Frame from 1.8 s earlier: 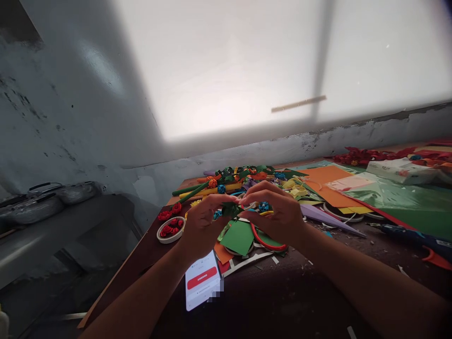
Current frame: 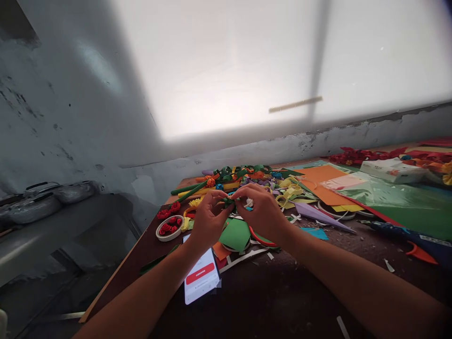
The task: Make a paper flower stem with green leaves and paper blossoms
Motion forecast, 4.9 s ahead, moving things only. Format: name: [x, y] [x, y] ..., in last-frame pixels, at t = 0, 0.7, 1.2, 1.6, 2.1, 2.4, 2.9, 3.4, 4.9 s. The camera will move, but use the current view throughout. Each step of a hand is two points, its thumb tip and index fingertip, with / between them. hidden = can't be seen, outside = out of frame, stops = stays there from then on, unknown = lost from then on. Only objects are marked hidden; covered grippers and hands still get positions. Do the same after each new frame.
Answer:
small dark green folded paper piece: [229, 202] [227, 203] [231, 210] [230, 210] [232, 213] [231, 212] [232, 220] [232, 221] [230, 204]
left hand: [236, 206]/[227, 199] [233, 205]/[230, 195] [234, 214]/[233, 205] [234, 213]/[236, 204] [234, 214]/[233, 208] [233, 213]/[234, 209] [236, 224]/[236, 217] [239, 224]/[235, 217] [232, 206]/[233, 196]
right hand: [237, 201]/[231, 199] [237, 200]/[235, 204] [237, 215]/[236, 209] [237, 212]/[238, 208] [239, 209]/[239, 209] [239, 209]/[233, 209] [239, 217]/[239, 218] [240, 216]/[238, 218] [236, 197]/[236, 198]

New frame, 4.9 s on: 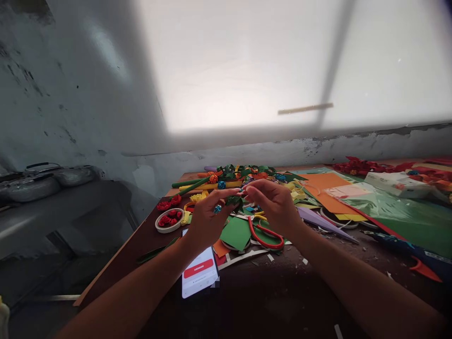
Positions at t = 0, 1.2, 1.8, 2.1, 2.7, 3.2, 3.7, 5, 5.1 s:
small dark green folded paper piece: [235, 202] [235, 205] [234, 204] [234, 205] [234, 207] [236, 209] [225, 201] [230, 205] [230, 205]
left hand: [237, 203]/[239, 193] [234, 208]/[239, 208] [236, 211]/[242, 199] [235, 212]/[245, 200] [235, 210]/[242, 204] [238, 207]/[241, 205] [234, 201]/[233, 202] [239, 207]/[238, 202] [239, 207]/[239, 203]
right hand: [242, 194]/[242, 195] [242, 204]/[242, 205] [244, 208]/[244, 203] [244, 210]/[244, 208] [243, 206]/[237, 205] [245, 203]/[240, 205] [237, 206]/[228, 199] [240, 201]/[235, 199] [240, 201]/[234, 199]

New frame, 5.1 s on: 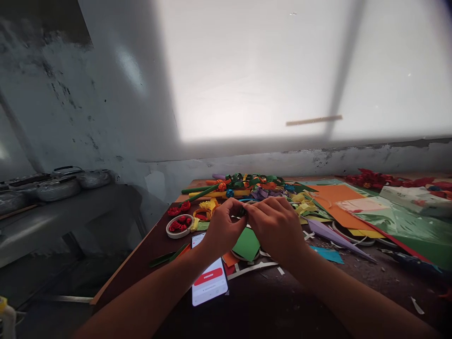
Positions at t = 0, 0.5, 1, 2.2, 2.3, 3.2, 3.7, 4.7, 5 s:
left hand: [249, 216]/[249, 212] [249, 216]/[252, 198] [249, 215]/[249, 207] [249, 220]/[253, 213] [249, 217]/[249, 207] [249, 217]/[251, 211] [251, 215]/[250, 212] [250, 218]/[256, 210] [250, 214]/[251, 205]
right hand: [251, 210]/[245, 208] [251, 215]/[245, 212] [256, 211]/[254, 207] [258, 217]/[256, 216] [256, 215]/[251, 211] [252, 212]/[247, 211] [255, 210]/[249, 212] [251, 215]/[244, 215] [257, 214]/[254, 207]

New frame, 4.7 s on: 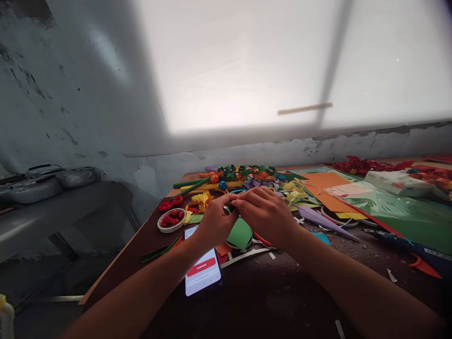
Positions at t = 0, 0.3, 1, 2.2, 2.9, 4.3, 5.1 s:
left hand: [241, 208]/[247, 200] [240, 205]/[241, 196] [244, 212]/[247, 205] [247, 212]/[244, 207] [246, 211]/[242, 208] [237, 210]/[248, 205] [238, 204]/[239, 198]
right hand: [242, 206]/[235, 206] [247, 204]/[243, 197] [247, 211]/[246, 209] [246, 205]/[243, 208] [244, 205]/[240, 207] [245, 205]/[242, 208] [241, 207]/[242, 202]

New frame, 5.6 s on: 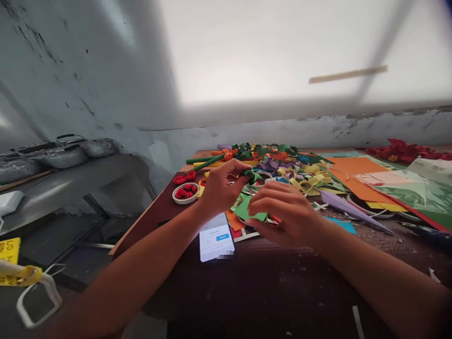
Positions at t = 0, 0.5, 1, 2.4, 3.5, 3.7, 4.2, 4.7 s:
small dark green folded paper piece: [249, 174] [243, 169] [242, 165] [220, 164] [224, 166] [227, 169] [236, 179] [238, 181]
left hand: [250, 175]/[252, 171] [243, 170]/[244, 165] [240, 164]/[243, 163] [216, 165]/[223, 165] [218, 167]/[227, 165] [221, 170]/[233, 166] [233, 180]/[240, 175] [237, 186]/[245, 178]
right hand: [249, 222]/[252, 222] [234, 273]/[245, 258] [228, 250]/[239, 238] [220, 250]/[232, 224] [228, 239]/[251, 227] [236, 204]/[255, 207] [244, 187]/[240, 173] [244, 183]/[246, 184]

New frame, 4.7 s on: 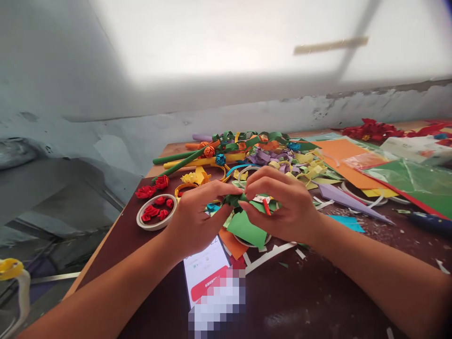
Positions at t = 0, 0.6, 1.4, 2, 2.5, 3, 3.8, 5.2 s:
small dark green folded paper piece: [235, 200] [234, 199] [229, 202] [233, 196] [232, 189] [234, 193] [229, 197] hidden
left hand: [233, 204]/[245, 194] [235, 200]/[241, 195] [233, 196]/[234, 196] [235, 196]/[238, 182] [240, 194]/[234, 183] [239, 200]/[238, 189] [234, 200]/[240, 191] unknown
right hand: [246, 204]/[249, 208] [239, 194]/[238, 197] [239, 198]/[230, 199] [240, 193]/[235, 194] [243, 197]/[245, 189] [243, 202]/[244, 191] [243, 196]/[240, 194] unknown

